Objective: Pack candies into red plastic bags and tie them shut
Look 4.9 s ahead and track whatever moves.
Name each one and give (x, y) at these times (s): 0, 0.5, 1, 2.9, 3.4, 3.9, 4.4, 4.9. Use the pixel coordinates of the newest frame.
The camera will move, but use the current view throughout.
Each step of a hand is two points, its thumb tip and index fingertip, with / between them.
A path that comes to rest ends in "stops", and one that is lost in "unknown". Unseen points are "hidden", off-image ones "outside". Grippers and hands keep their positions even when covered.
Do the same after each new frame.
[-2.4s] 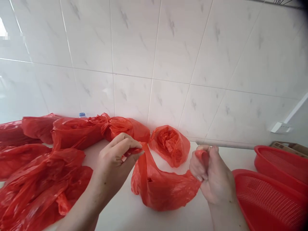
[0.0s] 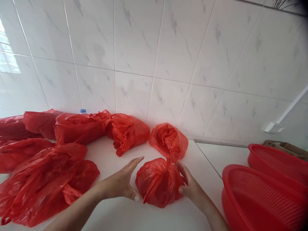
red plastic bag of candies: (159, 182) (160, 190) (162, 187) (62, 169) (60, 171) stops
red plastic bag: hidden hidden hidden hidden hidden hidden (170, 153) (158, 167)
right hand: (180, 185)/(177, 160) (161, 184)/(159, 184) (172, 189)/(163, 172) (171, 175)/(170, 173) (172, 170)/(177, 156) (175, 169)/(182, 155) (179, 163)/(179, 157) (181, 168)/(178, 167)

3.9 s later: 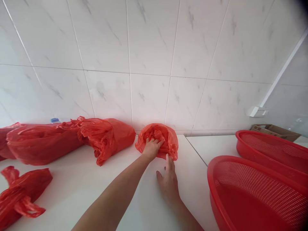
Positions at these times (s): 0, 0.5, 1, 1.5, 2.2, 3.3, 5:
red plastic bag: hidden (154, 156) (140, 174) (135, 173) (131, 178) (135, 180) (136, 190)
left hand: (163, 147)/(163, 142) (141, 160)/(146, 158) (115, 181)/(116, 184) (121, 177)/(122, 170) (118, 174)/(120, 174) (111, 171)/(112, 176) (96, 165)/(98, 156)
right hand: (161, 172)/(168, 155) (164, 165)/(165, 158) (164, 171)/(163, 170) (152, 183)/(153, 181) (134, 206)/(136, 205) (161, 179)/(172, 161) unknown

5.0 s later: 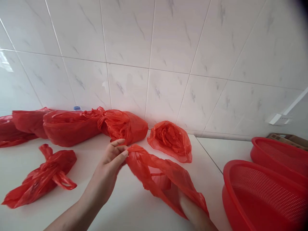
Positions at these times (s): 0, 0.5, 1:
red plastic bag: (161, 178) (152, 190) (153, 194)
left hand: (125, 151)/(126, 143) (147, 188)/(152, 182) (142, 191)/(146, 187)

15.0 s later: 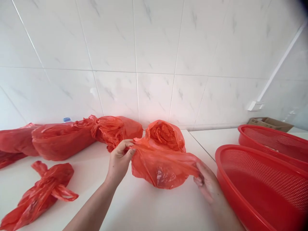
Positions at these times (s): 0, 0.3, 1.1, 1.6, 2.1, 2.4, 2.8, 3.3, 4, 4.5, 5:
red plastic bag: (163, 166) (164, 171) (156, 156) (158, 163) (159, 176) (164, 176) (164, 172) (164, 174) (161, 176) (158, 179) (156, 181)
handful of red and yellow wrapped candies: (163, 176) (160, 169) hidden hidden hidden hidden hidden hidden hidden hidden hidden
left hand: (135, 149)/(136, 150) (138, 155)/(137, 143) (116, 128)/(111, 128) (131, 134)/(125, 139) (153, 149)/(151, 145) (159, 161)/(161, 149) (148, 151)/(152, 154) (153, 154)/(156, 157) (137, 186)/(136, 153) unknown
right hand: (196, 164)/(191, 161) (198, 162)/(189, 160) (200, 123)/(200, 124) (192, 124)/(186, 131) (150, 161)/(149, 137) (158, 140)/(159, 151) (169, 144)/(158, 144) (163, 149)/(156, 145) (179, 169)/(175, 148) unknown

